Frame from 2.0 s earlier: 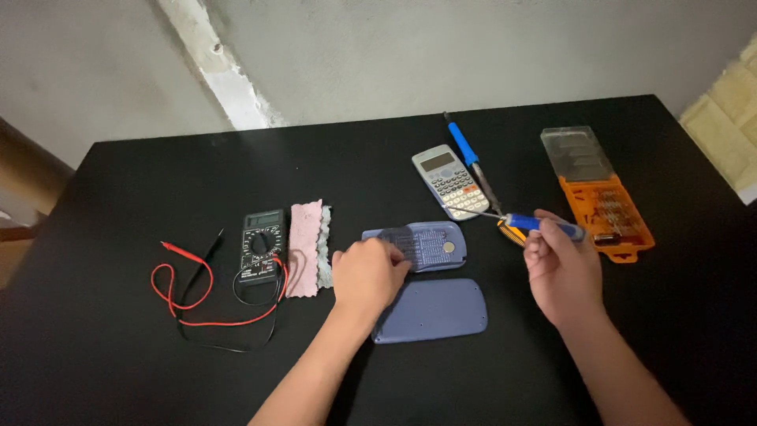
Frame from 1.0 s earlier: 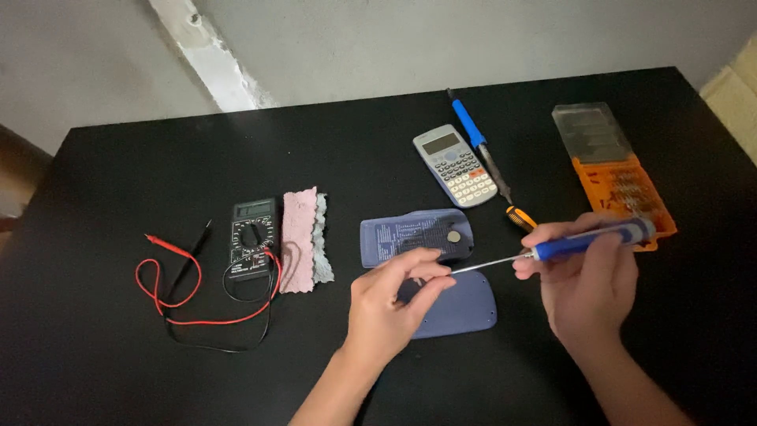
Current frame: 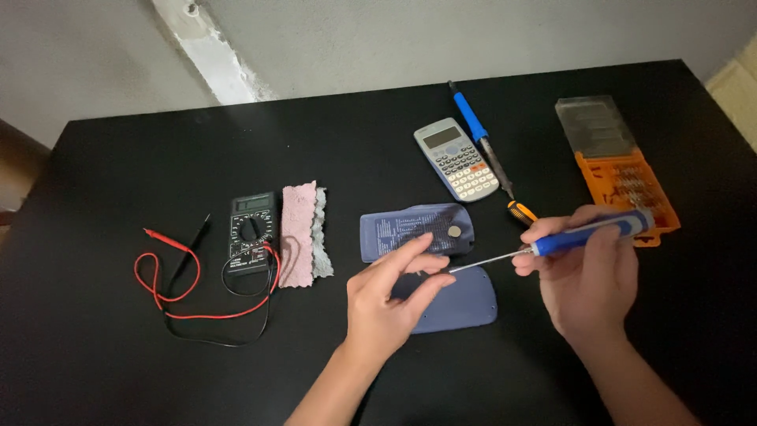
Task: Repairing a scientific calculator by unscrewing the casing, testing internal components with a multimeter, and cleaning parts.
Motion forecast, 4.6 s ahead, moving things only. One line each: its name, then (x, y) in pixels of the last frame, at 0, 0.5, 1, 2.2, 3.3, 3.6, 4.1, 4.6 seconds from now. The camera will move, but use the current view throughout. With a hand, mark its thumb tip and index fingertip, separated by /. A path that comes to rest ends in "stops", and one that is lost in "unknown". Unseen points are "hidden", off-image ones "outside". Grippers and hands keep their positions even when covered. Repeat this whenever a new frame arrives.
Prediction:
blue and grey handled screwdriver: (552, 244) (575, 241) (542, 249) (513, 244) (497, 260) (513, 250) (505, 275) (520, 255)
left hand: (449, 282)/(429, 235) (482, 312)/(473, 280) (481, 315)/(471, 284) (481, 317)/(471, 285) (483, 316)/(474, 282) (482, 316)/(472, 283) (480, 318)/(473, 285) (484, 320)/(475, 289)
right hand: (605, 223)/(571, 223) (600, 220)/(596, 213) (548, 227)/(550, 223) (521, 255)/(522, 217) (495, 268)/(501, 243) (525, 255)/(518, 221) (531, 293)/(504, 263) (521, 257)/(533, 216)

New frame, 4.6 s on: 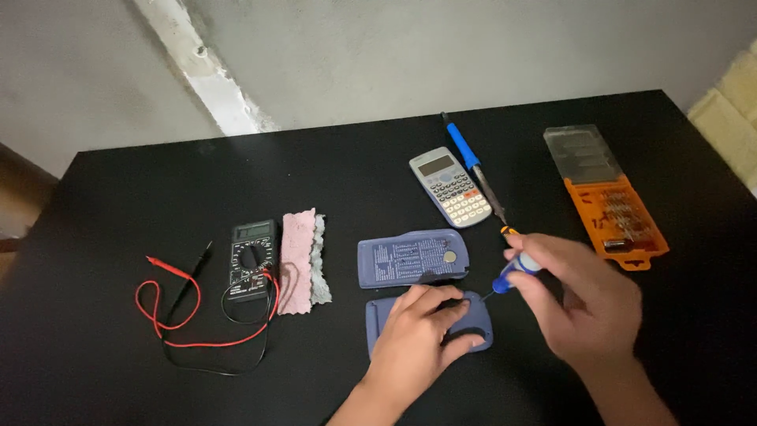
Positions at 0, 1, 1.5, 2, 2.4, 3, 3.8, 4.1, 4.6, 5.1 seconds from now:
blue and grey handled screwdriver: (507, 277) (506, 279) (503, 272) (504, 280) (510, 279) (508, 280) (511, 273) (512, 274) (549, 239) (477, 228)
left hand: (477, 341)/(469, 311) (472, 341)/(465, 307) (476, 340)/(466, 309) (474, 341)/(465, 311) (475, 341)/(466, 311) (474, 342)/(465, 309) (474, 340)/(465, 327) (476, 339)/(466, 324) (473, 338)/(464, 323) (439, 311)/(438, 298)
right hand: (509, 279)/(518, 239) (502, 280)/(519, 256) (512, 272)/(508, 241) (505, 284)/(517, 256) (534, 279)/(519, 249) (530, 289)/(508, 262) (528, 278)/(519, 240) (524, 290)/(531, 249) (583, 230)/(628, 186) (502, 221)/(519, 192)

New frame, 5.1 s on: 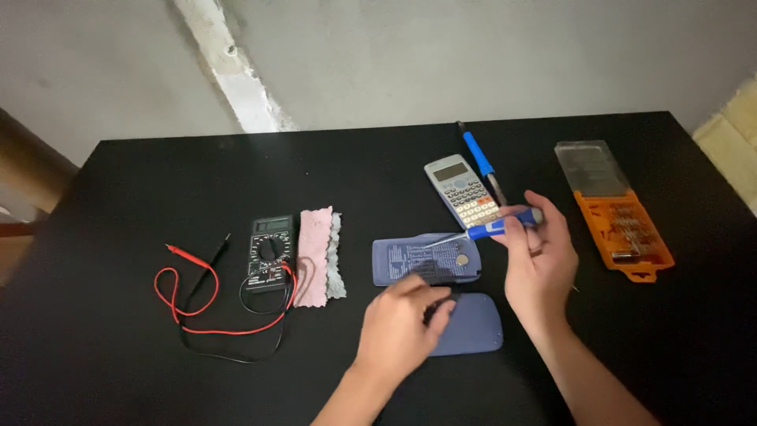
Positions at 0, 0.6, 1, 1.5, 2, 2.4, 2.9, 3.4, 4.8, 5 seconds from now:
blue and grey handled screwdriver: (485, 231) (483, 237) (488, 236) (483, 248) (481, 248) (484, 249) (501, 250) (504, 248) (529, 301) (525, 307)
left hand: (445, 309)/(444, 297) (380, 279)/(381, 271) (380, 281)/(381, 271) (413, 280)/(400, 255) (407, 278)/(403, 269) (405, 277)/(403, 267) (422, 289)/(417, 273) (434, 296)/(419, 256) (474, 351)/(481, 338) (475, 351)/(481, 338)
right hand: (510, 224)/(526, 197) (509, 231)/(527, 212) (518, 230)/(538, 210) (531, 232)/(537, 214) (525, 235)/(535, 213) (525, 244)/(534, 214) (550, 237)/(558, 194) (554, 233)/(559, 195) (537, 293)/(542, 255) (532, 309)/(536, 269)

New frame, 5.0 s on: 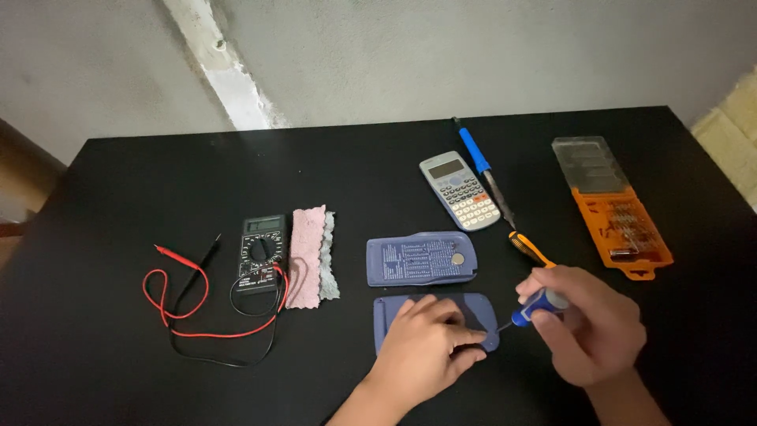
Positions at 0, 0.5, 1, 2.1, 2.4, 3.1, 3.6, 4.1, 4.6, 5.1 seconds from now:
blue and grey handled screwdriver: (528, 311) (527, 318) (543, 304) (545, 296) (544, 294) (541, 306) (534, 307) (537, 311) (541, 307) (557, 303)
left hand: (476, 356)/(482, 342) (477, 356)/(482, 342) (481, 343)/(480, 332) (480, 332)/(472, 323) (480, 331)/(469, 313) (478, 344)/(476, 333) (477, 345)/(476, 333) (475, 345)/(476, 333) (481, 340)/(481, 336) (485, 335)/(477, 330)
right hand: (535, 314)/(539, 273) (537, 312)/(543, 271) (577, 288)/(593, 249) (582, 280)/(615, 249) (587, 277)/(618, 245) (561, 278)/(572, 254) (542, 285)/(551, 268) (547, 291)/(555, 272) (575, 284)/(594, 257) (608, 282)/(640, 252)

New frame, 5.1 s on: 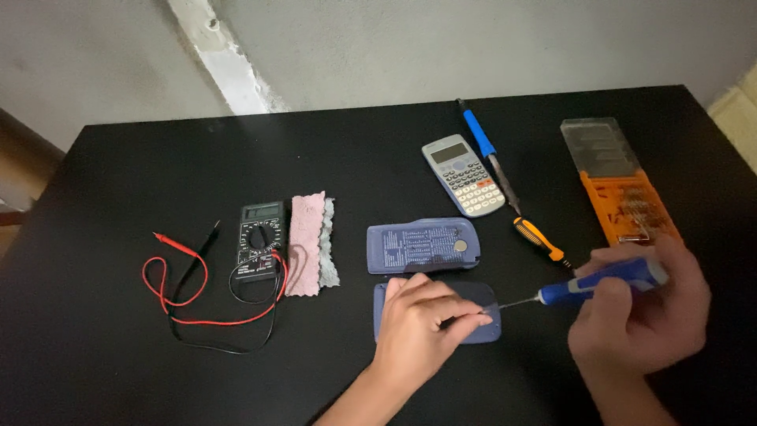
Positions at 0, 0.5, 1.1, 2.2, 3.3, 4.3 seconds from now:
blue and grey handled screwdriver: (565, 290) (581, 295) (615, 314) (582, 317) (537, 300) (546, 302)
left hand: (489, 322)/(481, 317) (484, 314)/(480, 313) (500, 340)/(491, 307) (493, 337)/(486, 308) (554, 325)/(544, 294) (466, 347)/(473, 293)
right hand: (620, 268)/(657, 237) (498, 303)/(505, 300) (534, 310)/(531, 327) (509, 315)/(518, 326) (515, 327)/(513, 314) (585, 301)/(559, 265)

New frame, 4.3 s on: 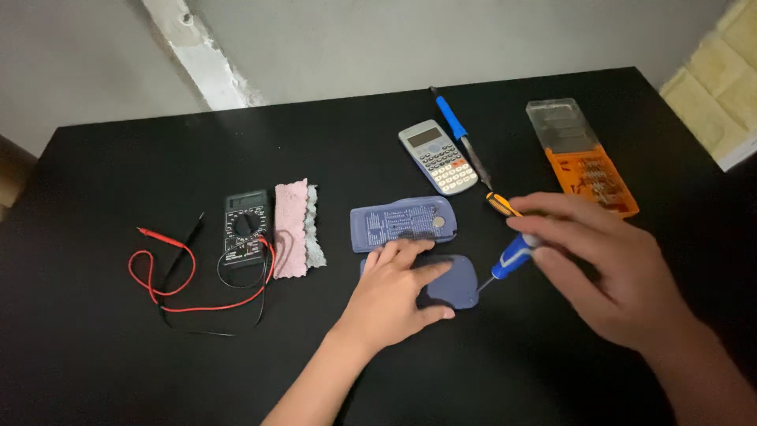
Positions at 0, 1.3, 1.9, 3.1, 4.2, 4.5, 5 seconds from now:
blue and grey handled screwdriver: (509, 263) (505, 274) (501, 275) (496, 274) (481, 207) stops
left hand: (444, 317)/(448, 267) (448, 320)/(448, 274) (448, 320)/(447, 276) (447, 321)/(445, 275) (403, 226)/(406, 216) (406, 227)/(410, 219) (407, 217)/(408, 215)
right hand: (541, 258)/(518, 229) (527, 272)/(509, 234) (512, 276)/(504, 247) (492, 272)/(507, 236) (513, 187)/(517, 191) (511, 186)/(513, 192) (510, 191)/(504, 191)

